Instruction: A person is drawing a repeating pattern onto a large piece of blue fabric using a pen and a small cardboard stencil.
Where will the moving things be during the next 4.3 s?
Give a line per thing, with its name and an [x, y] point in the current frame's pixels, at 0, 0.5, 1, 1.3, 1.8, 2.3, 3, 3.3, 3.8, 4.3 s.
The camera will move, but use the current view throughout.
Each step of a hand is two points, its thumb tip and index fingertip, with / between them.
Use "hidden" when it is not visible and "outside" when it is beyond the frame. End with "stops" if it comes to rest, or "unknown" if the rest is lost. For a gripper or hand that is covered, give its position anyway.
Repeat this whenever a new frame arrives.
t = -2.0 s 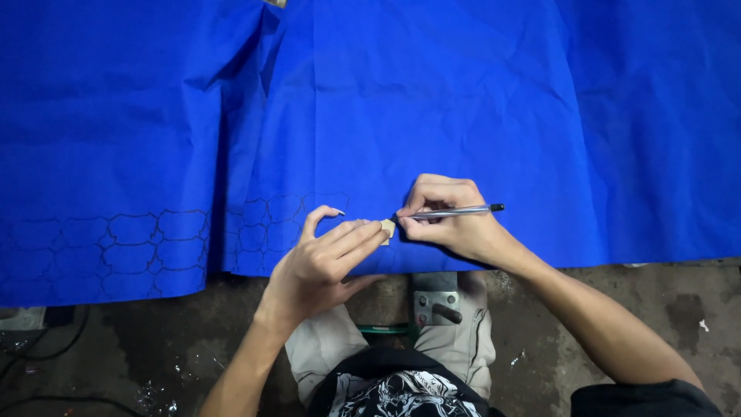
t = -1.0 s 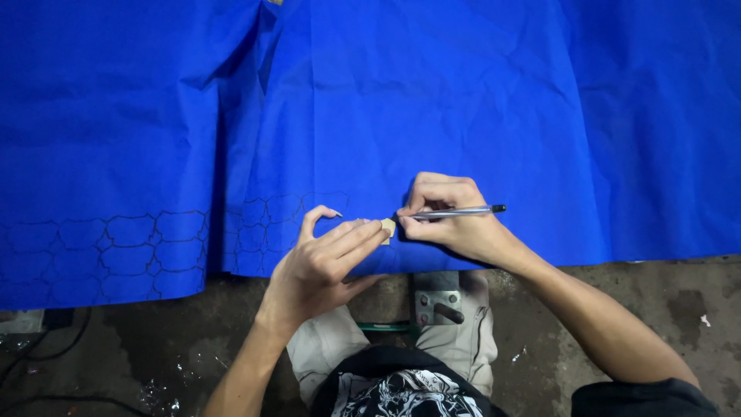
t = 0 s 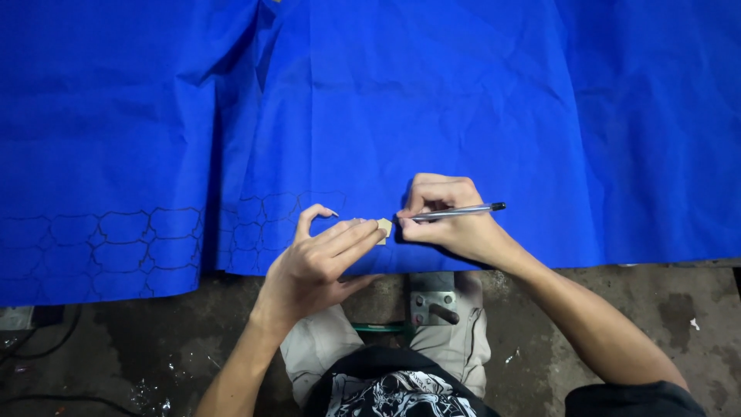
clear ballpoint pen with black end: [449, 212] [452, 199] [449, 206] [456, 198] [418, 183] [398, 187] [398, 191] stops
small tan cardboard stencil: [382, 229] [382, 229] [383, 229] [372, 226] [367, 231] [366, 236] stops
right hand: [392, 220]/[409, 225] [397, 215]/[407, 213] [395, 215]/[402, 214] [402, 207]/[407, 205] [369, 207]/[367, 200] [365, 221]/[360, 218] [361, 223]/[366, 223] [361, 223]/[364, 223] [359, 225]/[365, 224] [355, 228]/[364, 226]

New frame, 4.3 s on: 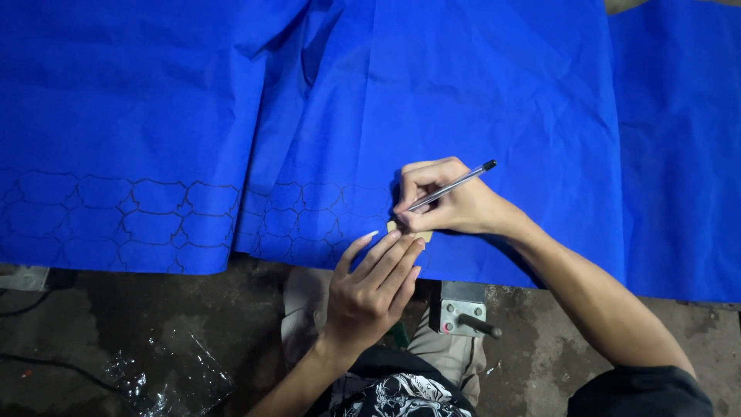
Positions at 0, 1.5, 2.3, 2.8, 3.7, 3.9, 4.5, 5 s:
clear ballpoint pen with black end: [445, 189] [451, 189] [463, 197] [461, 200] [464, 198] [466, 193] [475, 191] [473, 194]
right hand: [398, 219]/[409, 218] [404, 215]/[421, 214] [408, 216]/[417, 215] [410, 219]/[420, 220] [410, 222]/[438, 223] [417, 226]/[434, 223] [425, 225]/[444, 221] [419, 228]/[440, 225]

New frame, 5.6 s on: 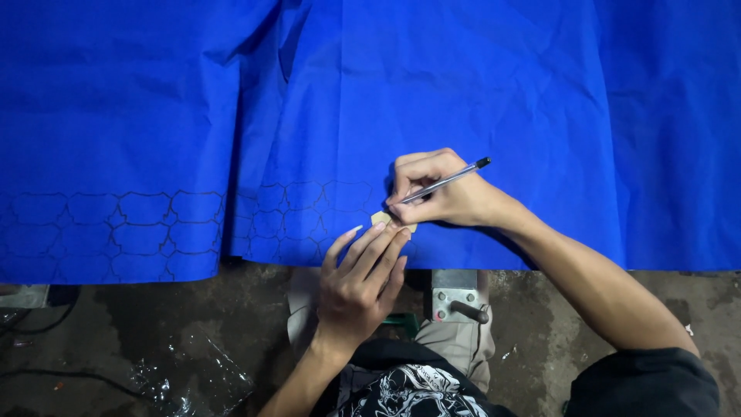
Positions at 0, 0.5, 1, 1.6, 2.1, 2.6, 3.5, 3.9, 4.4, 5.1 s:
clear ballpoint pen with black end: [440, 183] [457, 179] [476, 206] [470, 212] [471, 213] [441, 210] [438, 208] [436, 208] [435, 212] [431, 214]
left hand: [403, 255]/[409, 232] [400, 257]/[408, 234] [400, 243]/[408, 227] [396, 217]/[402, 218] [395, 216]/[394, 207] [391, 216]/[389, 205] [384, 211]/[391, 210] [374, 214]/[390, 212] [379, 217]/[391, 212] [380, 219]/[387, 212]
right hand: [388, 210]/[407, 211] [407, 217]/[428, 210] [422, 204]/[412, 201] [418, 219]/[418, 215] [418, 220]/[414, 212] [390, 232]/[387, 217] [390, 225]/[390, 218] [389, 226]/[387, 218] [386, 226]/[386, 222] [380, 231]/[384, 231]

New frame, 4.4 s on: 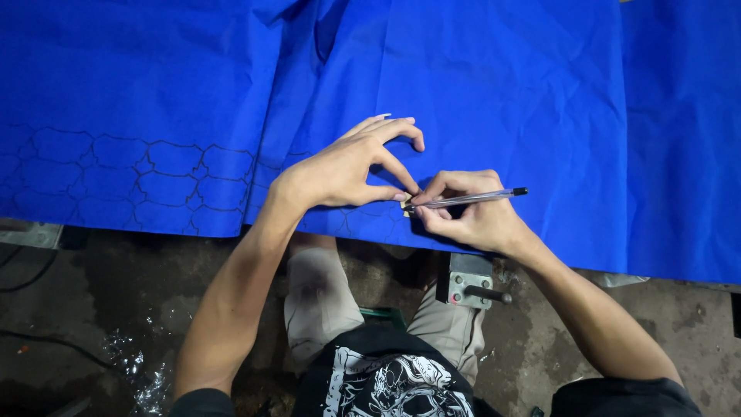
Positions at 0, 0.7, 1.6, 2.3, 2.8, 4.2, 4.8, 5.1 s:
clear ballpoint pen with black end: [465, 199] [463, 200] [463, 201] [464, 201] [467, 198] [466, 200] [489, 204] [488, 198]
small tan cardboard stencil: [410, 205] [408, 207] [408, 207] [408, 206] [409, 208] [409, 207] [424, 189] [425, 186]
left hand: [405, 200]/[418, 196] [406, 202]/[413, 196] [408, 203]/[413, 197] [408, 203]/[413, 198] [407, 203]/[414, 196] [407, 203]/[414, 196] [408, 184]/[426, 180] [410, 175]/[423, 172]
right hand: [415, 208]/[416, 204] [410, 212]/[414, 212] [411, 219]/[418, 217] [416, 221]/[420, 219] [415, 216]/[420, 214] [412, 213]/[421, 215] [445, 198]/[443, 183] [444, 198]/[443, 181]

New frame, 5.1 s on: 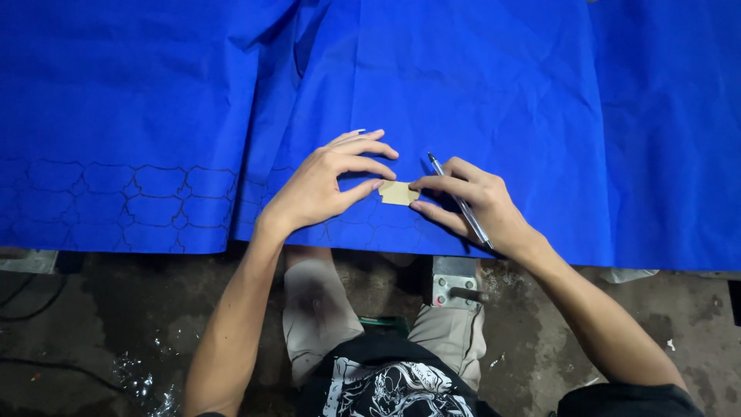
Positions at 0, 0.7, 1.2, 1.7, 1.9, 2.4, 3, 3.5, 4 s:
left hand: [383, 184]/[395, 180] [390, 176]/[392, 168] [389, 172]/[391, 169] [389, 173]/[391, 168] [389, 174]/[389, 168] [368, 140]/[390, 136] [368, 146]/[387, 147] [390, 178]/[392, 169] [389, 179]/[392, 171]
right hand: [418, 204]/[416, 188] [424, 180]/[417, 169] [419, 185]/[418, 169] stops

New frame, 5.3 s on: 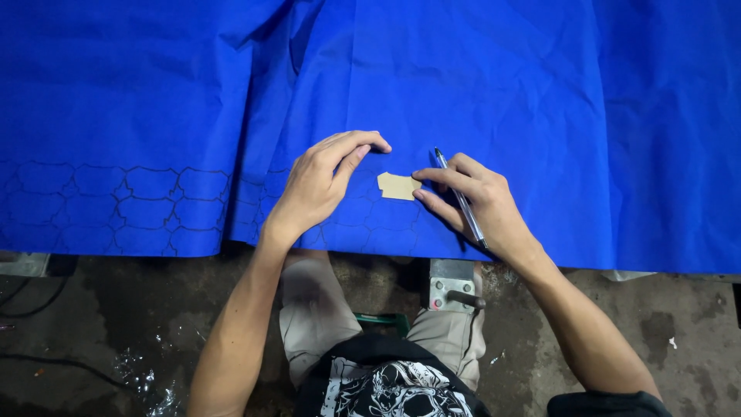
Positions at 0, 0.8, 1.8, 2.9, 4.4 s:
clear ballpoint pen with black end: [461, 198] [459, 199] [483, 185] [474, 198] [479, 203]
left hand: [366, 147]/[388, 145] [397, 188]/[396, 184] [396, 188]/[402, 190] stops
right hand: [420, 193]/[417, 177] [420, 193]/[417, 176] [428, 195]/[434, 186] [420, 196]/[426, 192] [421, 199]/[434, 202]

